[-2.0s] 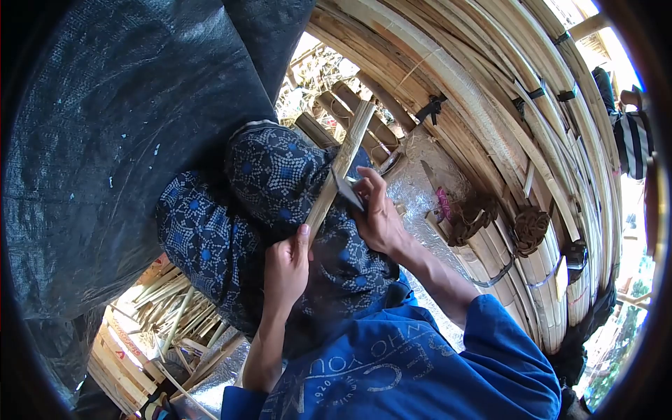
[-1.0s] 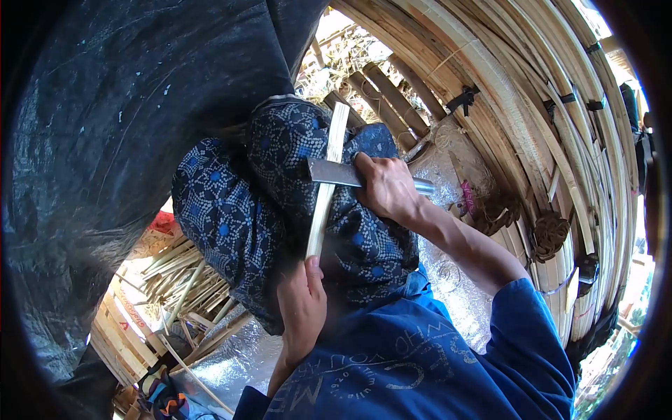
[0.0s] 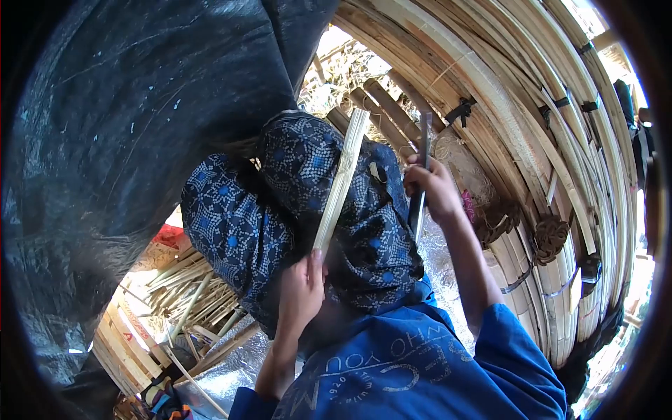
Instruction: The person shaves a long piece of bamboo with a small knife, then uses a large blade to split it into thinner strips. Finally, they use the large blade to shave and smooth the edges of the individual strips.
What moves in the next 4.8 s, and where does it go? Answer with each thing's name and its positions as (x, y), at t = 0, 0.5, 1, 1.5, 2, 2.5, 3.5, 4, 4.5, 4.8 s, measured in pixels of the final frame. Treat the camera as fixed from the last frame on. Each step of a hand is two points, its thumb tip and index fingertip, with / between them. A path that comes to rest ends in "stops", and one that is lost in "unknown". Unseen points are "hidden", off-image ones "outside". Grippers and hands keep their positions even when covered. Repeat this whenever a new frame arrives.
long pale bamboo strip: (334, 207) (339, 200) (320, 219) (317, 214) (315, 241) (309, 225) (299, 198) (322, 188) stops
large steel knife with metal handle: (422, 171) (437, 174) (357, 170) (349, 184) (350, 171) (350, 182) (456, 157) (387, 159) (367, 179) (368, 169)
left hand: (316, 252)/(322, 271) (320, 242)/(329, 268) (307, 270)/(311, 283) (307, 250)/(309, 265) (308, 289)/(310, 300) (302, 273)/(308, 289) (291, 217)/(289, 231) (315, 203)/(309, 215) stops
right hand: (406, 169)/(407, 165) (415, 184)/(416, 192) (372, 174)/(365, 160) (367, 189)/(362, 178) (367, 172)/(360, 166) (365, 174)/(361, 171) (438, 155)/(437, 158) (395, 168)/(397, 159) (382, 163)/(378, 156) (385, 155)/(381, 153)

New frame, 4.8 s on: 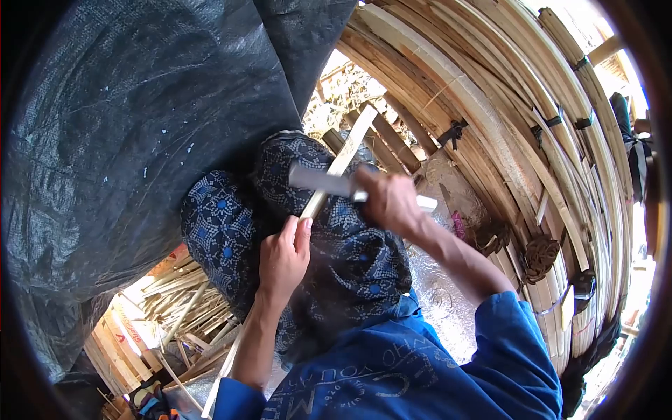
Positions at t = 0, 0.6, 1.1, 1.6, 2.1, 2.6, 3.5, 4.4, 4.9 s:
long pale bamboo strip: (313, 206) (314, 201) (316, 200) (285, 257) (286, 243) (308, 212) (323, 197) stops
large steel knife with metal handle: (357, 190) (364, 172) (373, 151) (366, 151) (366, 164) (403, 172) (411, 115) (398, 108) (402, 107)
left hand: (307, 220)/(303, 231) (307, 217)/(302, 230) (312, 213)/(308, 225) (261, 279)/(254, 272) (252, 315)/(254, 329) (298, 230)/(288, 226) (274, 274)/(261, 276) stops
right hand: (373, 177)/(369, 176) (383, 163)/(373, 157) (378, 166)/(378, 162) (342, 159)/(344, 159) (348, 175)/(362, 171) (399, 159)/(395, 173) (406, 121)/(404, 108) (387, 95)/(394, 110) (388, 90)/(395, 102)

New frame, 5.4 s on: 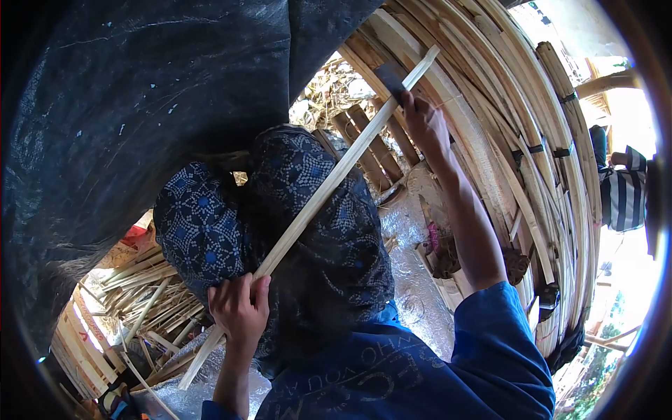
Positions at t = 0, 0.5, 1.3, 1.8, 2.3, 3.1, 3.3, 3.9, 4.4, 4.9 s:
long pale bamboo strip: (316, 202) (312, 207) (316, 203) (317, 200) (311, 210) (267, 250) (260, 234) (232, 247) (255, 236) (265, 248)
large steel knife with metal handle: (404, 102) (389, 128) (411, 89) (410, 91) (376, 134) (411, 135) (401, 149) (393, 175) (403, 192) (413, 193)
left hand: (265, 275)/(252, 278) (265, 275)/(252, 282) (270, 274)/(257, 282) (270, 273)/(255, 284) (269, 272)/(255, 284) (208, 320)/(199, 334) (206, 286)/(194, 298) (161, 321)/(153, 318) (206, 285)/(194, 284) (211, 304)/(203, 310)
right hand: (407, 91)/(408, 109) (391, 123)/(400, 136) (414, 81)/(417, 97) (409, 85)/(416, 98) (378, 126)/(389, 142) (402, 113)/(405, 138) (396, 133)/(399, 156) (389, 153)/(383, 162) (408, 172)/(391, 172) (425, 169)/(405, 166)

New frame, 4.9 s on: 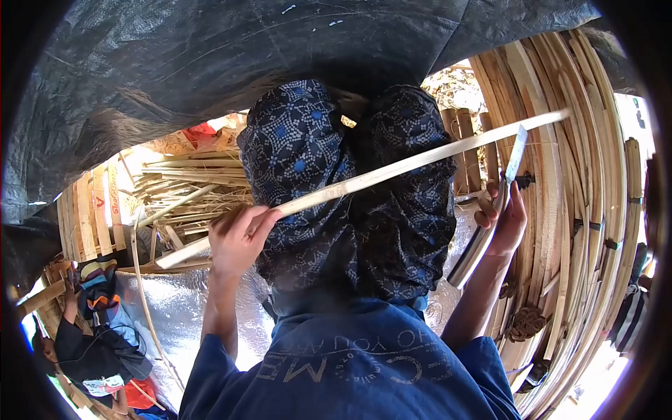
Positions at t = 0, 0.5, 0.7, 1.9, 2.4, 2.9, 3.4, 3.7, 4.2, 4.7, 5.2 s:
long pale bamboo strip: (359, 183) (405, 184) (416, 162) (477, 143) (483, 141) (487, 134) stops
large steel knife with metal handle: (500, 199) (530, 216) (524, 217) (528, 181) (460, 178) (471, 175) (468, 181) (471, 176) (443, 192) (521, 153) (590, 185)
left hand: (276, 211)/(264, 213) (296, 192)/(278, 210) (265, 193)/(250, 213) (412, 188)/(394, 191) (411, 185)/(393, 192) (412, 184)/(396, 190) (409, 187)/(394, 190) (409, 187)/(394, 192) stops
right hand: (517, 184)/(504, 174) (545, 212)/(534, 176) (535, 218)/(527, 188) (500, 205)/(507, 193) (462, 197)/(471, 190) (477, 195)/(475, 186) (476, 196)/(475, 188) (474, 198)/(473, 186) (468, 195)/(470, 185) (511, 171)/(513, 167) (586, 194)/(575, 180)

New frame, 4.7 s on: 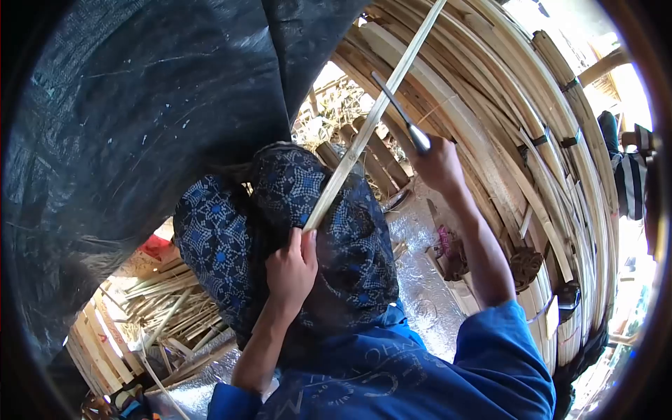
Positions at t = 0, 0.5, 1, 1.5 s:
large steel knife with metal handle: (414, 131) (489, 117) (472, 132) (376, 182)
right hand: (411, 155)/(414, 149) (488, 130)/(470, 124) (468, 143)/(439, 155) (392, 178)/(388, 188)

